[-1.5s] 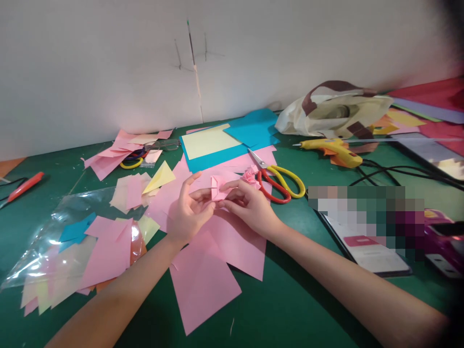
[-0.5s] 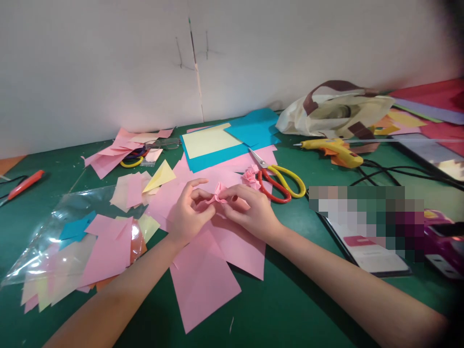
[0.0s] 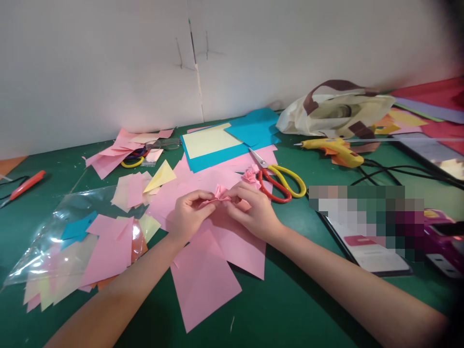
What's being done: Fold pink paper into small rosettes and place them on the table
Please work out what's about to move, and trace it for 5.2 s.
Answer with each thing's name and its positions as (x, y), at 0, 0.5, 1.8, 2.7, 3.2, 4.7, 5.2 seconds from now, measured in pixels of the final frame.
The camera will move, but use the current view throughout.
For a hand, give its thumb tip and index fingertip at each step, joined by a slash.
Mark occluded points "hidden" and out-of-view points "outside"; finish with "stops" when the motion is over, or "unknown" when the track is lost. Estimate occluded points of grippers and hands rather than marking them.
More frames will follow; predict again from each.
left hand: (216, 203)/(216, 201) (222, 202)/(219, 206) (222, 201)/(215, 206) (221, 200)/(219, 203) (215, 194)/(219, 199) (219, 202)/(217, 192) (219, 199)/(212, 190)
right hand: (226, 201)/(222, 203) (225, 198)/(222, 201) (222, 199)/(220, 203) (226, 199)/(228, 199) (226, 199)/(222, 196) (225, 200)/(226, 201) (226, 198)/(220, 184)

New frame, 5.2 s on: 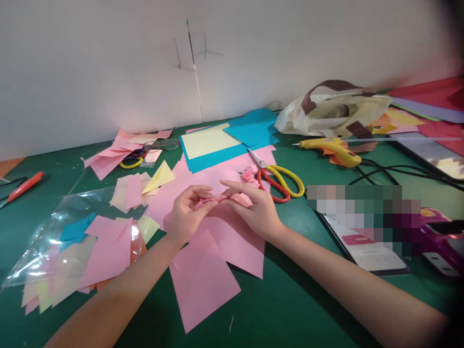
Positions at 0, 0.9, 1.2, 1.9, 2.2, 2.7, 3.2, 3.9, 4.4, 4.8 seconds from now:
right hand: (224, 199)/(218, 185) (223, 203)/(217, 206) (221, 201)/(222, 204) (222, 203)/(224, 187) (219, 200)/(230, 200) (217, 206)/(228, 200) (222, 199)/(228, 198) (226, 199)/(220, 198) (227, 200)/(214, 199) (224, 204)/(214, 204)

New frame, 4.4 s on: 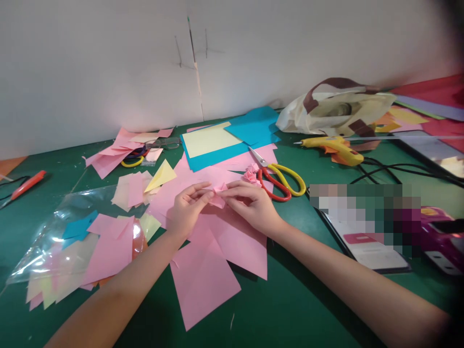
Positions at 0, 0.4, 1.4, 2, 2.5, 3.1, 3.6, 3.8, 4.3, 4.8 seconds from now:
left hand: (214, 193)/(211, 184) (216, 194)/(215, 191) (214, 194)/(214, 194) (216, 196)/(214, 190) (221, 198)/(214, 183) (218, 196)/(216, 184) (222, 201)/(216, 184) (221, 201)/(216, 185) (220, 204)/(219, 187) (218, 197)/(211, 179)
right hand: (228, 198)/(216, 197) (225, 202)/(215, 203) (222, 204)/(217, 208) (221, 205)/(225, 191) (221, 202)/(224, 188) (222, 201)/(223, 188) (224, 199)/(220, 197) (223, 200)/(219, 198) (225, 198)/(221, 202) (228, 199)/(218, 202)

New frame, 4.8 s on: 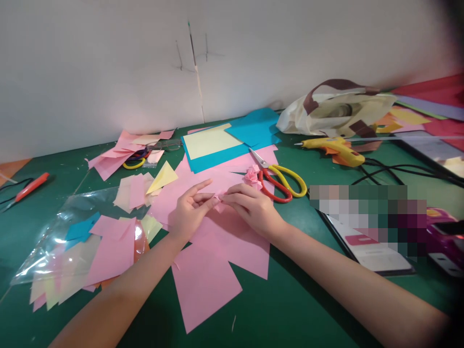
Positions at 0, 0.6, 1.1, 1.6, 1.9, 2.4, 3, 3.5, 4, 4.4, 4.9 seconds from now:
left hand: (219, 198)/(212, 181) (219, 199)/(214, 182) (221, 200)/(222, 201) (224, 203)/(221, 204) (223, 201)/(222, 201) (223, 200)/(219, 199) (219, 199)/(220, 201) (219, 198)/(217, 200) (219, 198)/(217, 199) (216, 194)/(213, 187) (216, 196)/(211, 192)
right hand: (229, 201)/(219, 204) (224, 199)/(224, 196) (226, 201)/(225, 204) (227, 197)/(222, 201) (225, 199)/(217, 197) (225, 198)/(217, 196) (225, 199)/(218, 203) (224, 200)/(218, 202) (228, 198)/(219, 199) (230, 199)/(218, 204) (225, 202)/(218, 203)

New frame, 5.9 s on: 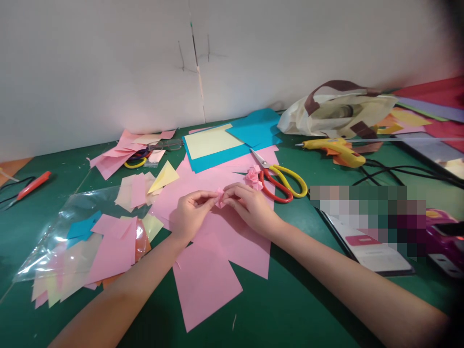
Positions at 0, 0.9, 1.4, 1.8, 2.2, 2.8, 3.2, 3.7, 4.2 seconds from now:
right hand: (227, 198)/(224, 205) (232, 198)/(227, 204) (227, 198)/(228, 196) (228, 196)/(223, 196) (230, 199)/(224, 205) (230, 198)/(228, 202) (234, 198)/(228, 201) (227, 205)/(218, 208) (228, 200)/(223, 203)

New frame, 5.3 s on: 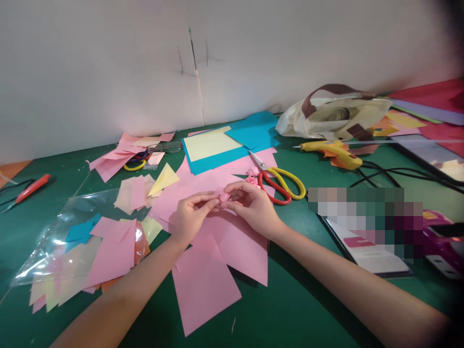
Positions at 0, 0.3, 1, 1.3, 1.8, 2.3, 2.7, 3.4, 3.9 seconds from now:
left hand: (220, 199)/(221, 196) (223, 202)/(222, 199) (220, 200)/(221, 203) (220, 201)/(221, 209) (219, 200)/(222, 207) (220, 204)/(224, 209) (223, 205)/(221, 208) (219, 207)/(214, 212) (223, 206)/(218, 212)
right hand: (221, 205)/(225, 193) (222, 203)/(224, 193) (226, 200)/(222, 192) (224, 205)/(217, 196) (227, 211)/(221, 203) (226, 211)/(222, 206) (226, 204)/(220, 200) (225, 205)/(217, 204) (225, 202)/(222, 207)

